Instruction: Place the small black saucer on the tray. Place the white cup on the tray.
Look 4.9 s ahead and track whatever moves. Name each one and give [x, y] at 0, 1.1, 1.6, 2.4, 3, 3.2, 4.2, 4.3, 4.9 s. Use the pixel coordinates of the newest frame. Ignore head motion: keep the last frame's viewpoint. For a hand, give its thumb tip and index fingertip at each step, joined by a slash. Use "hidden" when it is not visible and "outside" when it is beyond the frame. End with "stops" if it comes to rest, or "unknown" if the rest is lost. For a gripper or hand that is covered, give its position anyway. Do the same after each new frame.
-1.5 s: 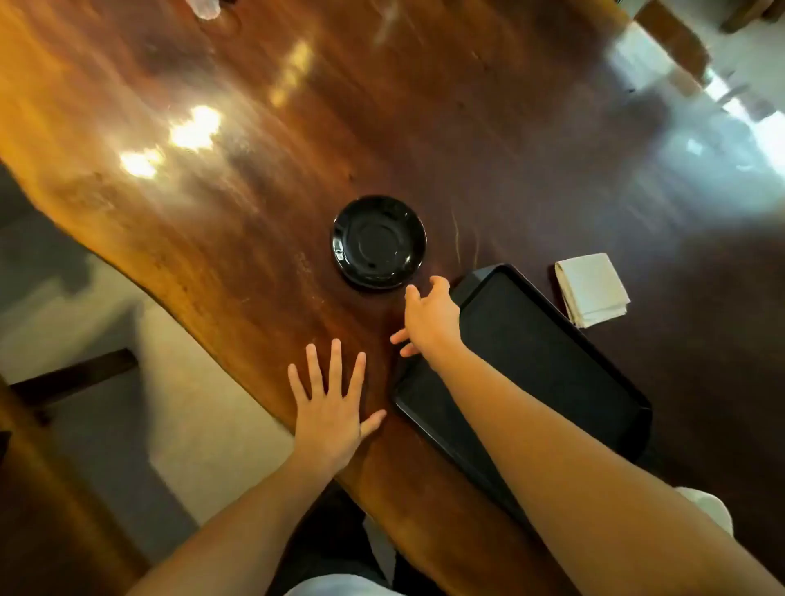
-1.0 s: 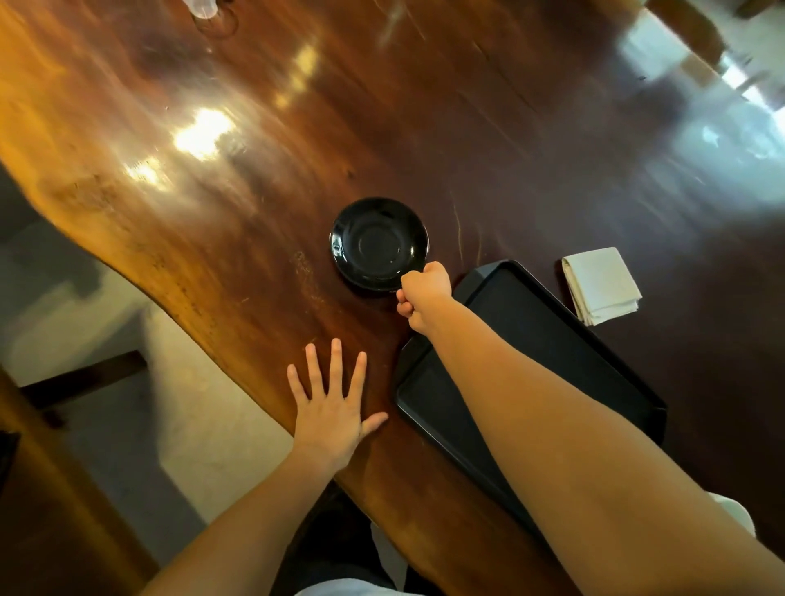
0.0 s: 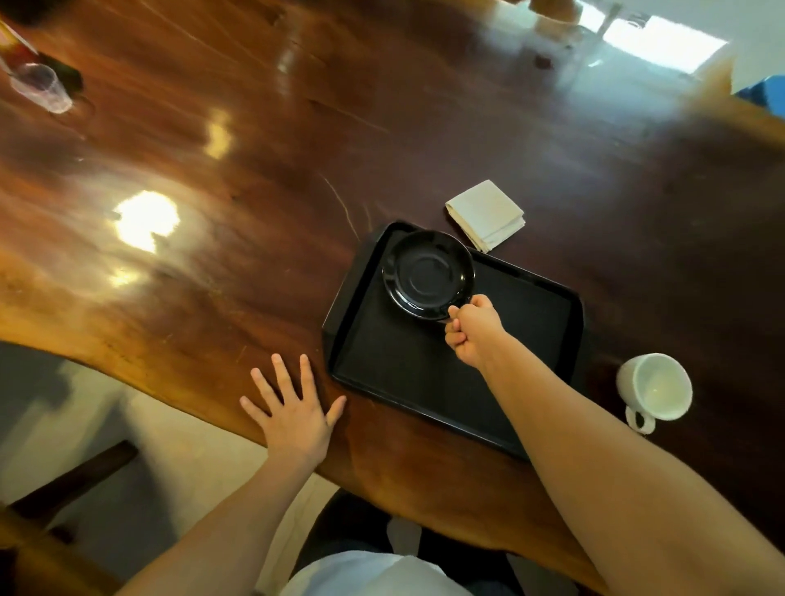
white cup: [655, 388] [655, 388] [655, 388] [655, 388] [655, 389] [645, 389] [551, 326] [548, 325] [538, 317]
left hand: [344, 391]/[299, 356] [369, 418]/[327, 386] [418, 442]/[374, 402] [484, 479]/[439, 436] [482, 476]/[437, 437] [483, 477]/[438, 437] [486, 474]/[438, 433] [486, 476]/[438, 435] [483, 474]/[430, 435]
right hand: [459, 324]/[460, 305] [455, 334]/[447, 306] [535, 367]/[522, 358] [666, 418]/[662, 418] [652, 413]/[644, 414] [646, 414]/[641, 412] [549, 357]/[548, 351] [547, 357]/[546, 349] [536, 346]/[540, 344]

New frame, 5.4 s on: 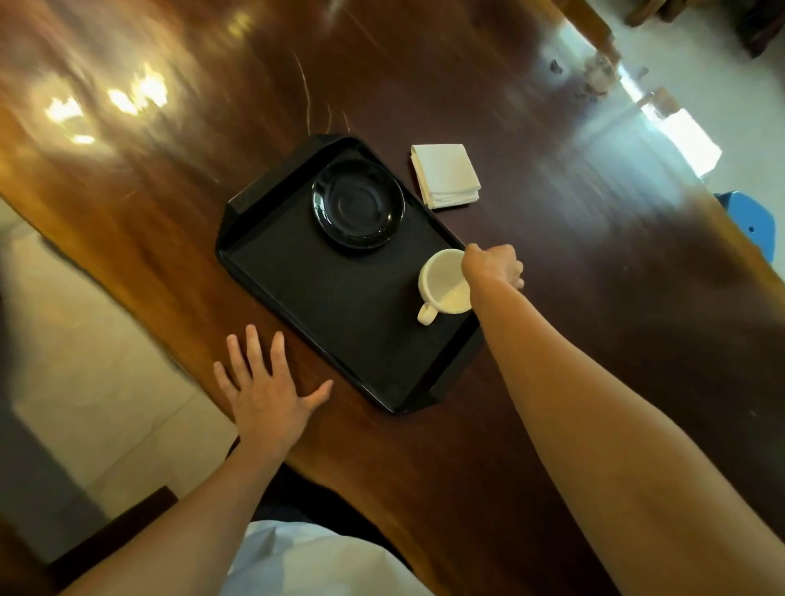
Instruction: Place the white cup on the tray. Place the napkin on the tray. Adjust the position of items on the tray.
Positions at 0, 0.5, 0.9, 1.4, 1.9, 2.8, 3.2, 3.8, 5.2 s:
white cup: [446, 283] [446, 283] [446, 283] [446, 283] [446, 283] [446, 283] [446, 283] [452, 282] [477, 287]
folded white napkin: [445, 175] [445, 175] [443, 171] [449, 179] [459, 165] [352, 302] stops
right hand: [473, 247]/[487, 254] [468, 211]/[472, 220] [454, 181]/[471, 186] [455, 195]/[471, 190] [460, 191]/[472, 180] [373, 319]/[387, 311] [385, 334]/[393, 331] [428, 306]/[424, 311] [427, 328]/[419, 330]

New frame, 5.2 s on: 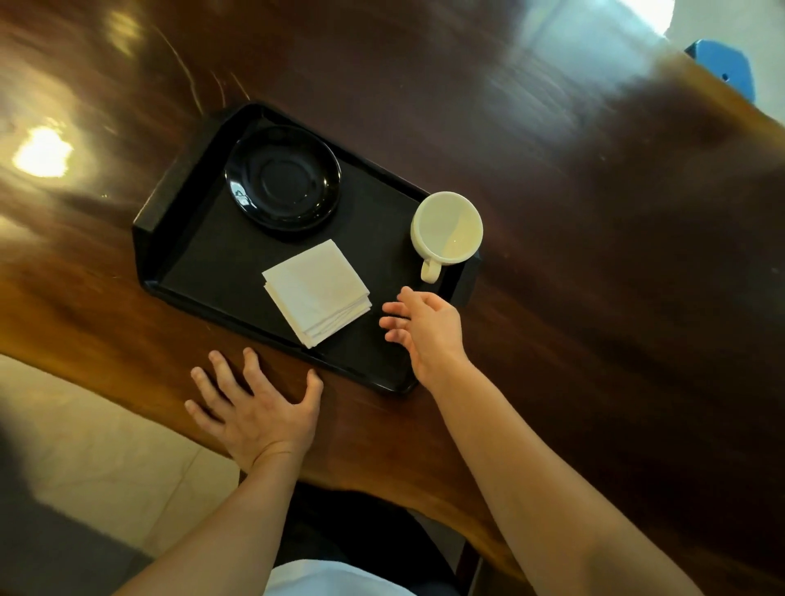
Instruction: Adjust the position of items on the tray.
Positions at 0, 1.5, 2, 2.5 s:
small black saucer: [283, 177] [275, 159] stops
folded white napkin: [316, 292] [316, 292] [312, 288] [333, 263]
right hand: [403, 292]/[397, 297] [311, 212]/[320, 213] [291, 336]/[287, 286] [312, 305]/[312, 260]

